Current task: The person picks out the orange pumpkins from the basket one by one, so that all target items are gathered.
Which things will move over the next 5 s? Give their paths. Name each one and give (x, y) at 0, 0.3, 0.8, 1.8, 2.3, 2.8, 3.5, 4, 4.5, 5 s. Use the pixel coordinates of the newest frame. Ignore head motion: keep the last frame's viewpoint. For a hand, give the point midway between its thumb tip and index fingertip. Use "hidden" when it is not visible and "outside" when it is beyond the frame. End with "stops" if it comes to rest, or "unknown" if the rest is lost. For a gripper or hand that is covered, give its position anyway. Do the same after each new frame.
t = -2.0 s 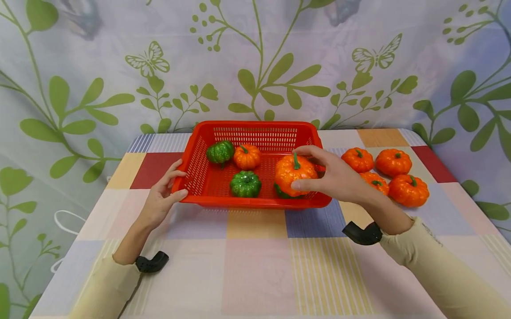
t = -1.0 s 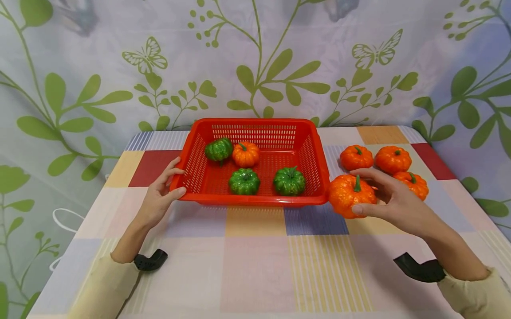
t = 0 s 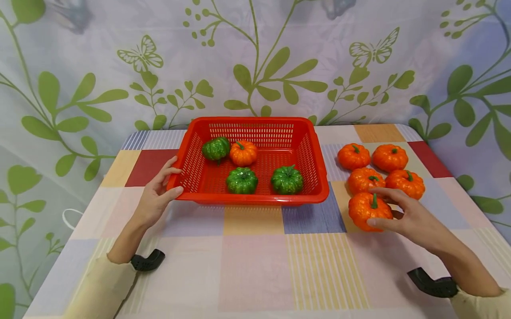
orange toy pumpkin: (370, 212) (375, 215) (381, 217) stops
right hand: (374, 204) (379, 208) (386, 212) (390, 209) (397, 202) (392, 197) (381, 192) (363, 178) (335, 152) (305, 133)

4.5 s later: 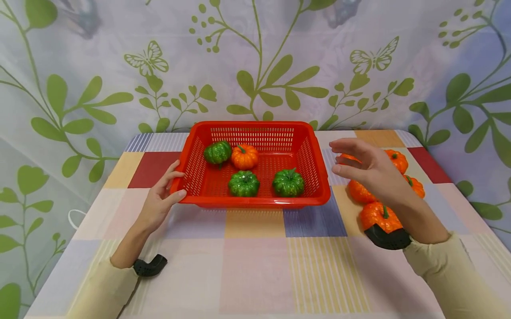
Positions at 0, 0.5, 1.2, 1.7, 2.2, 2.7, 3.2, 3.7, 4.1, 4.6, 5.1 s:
orange toy pumpkin: (245, 157) (245, 157) (245, 157) (245, 157) (245, 157) (245, 157) (244, 158) (244, 159) (243, 154) (247, 147) (251, 149)
right hand: (336, 156) (307, 137) (265, 133) (251, 140) (243, 148) (242, 149) (246, 155) (245, 156) (243, 150) (247, 143) (251, 143)

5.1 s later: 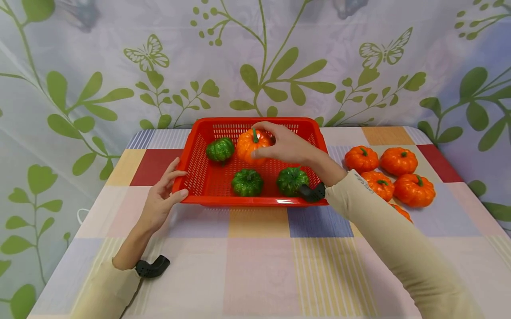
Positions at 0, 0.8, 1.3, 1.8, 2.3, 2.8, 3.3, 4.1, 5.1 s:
orange toy pumpkin: (255, 147) (275, 160) (295, 170) (319, 182) (349, 188) (377, 192) (419, 202) (438, 218) (434, 224)
right hand: (254, 141) (274, 155) (293, 163) (318, 175) (350, 182) (382, 186) (424, 195) (439, 209) (438, 216)

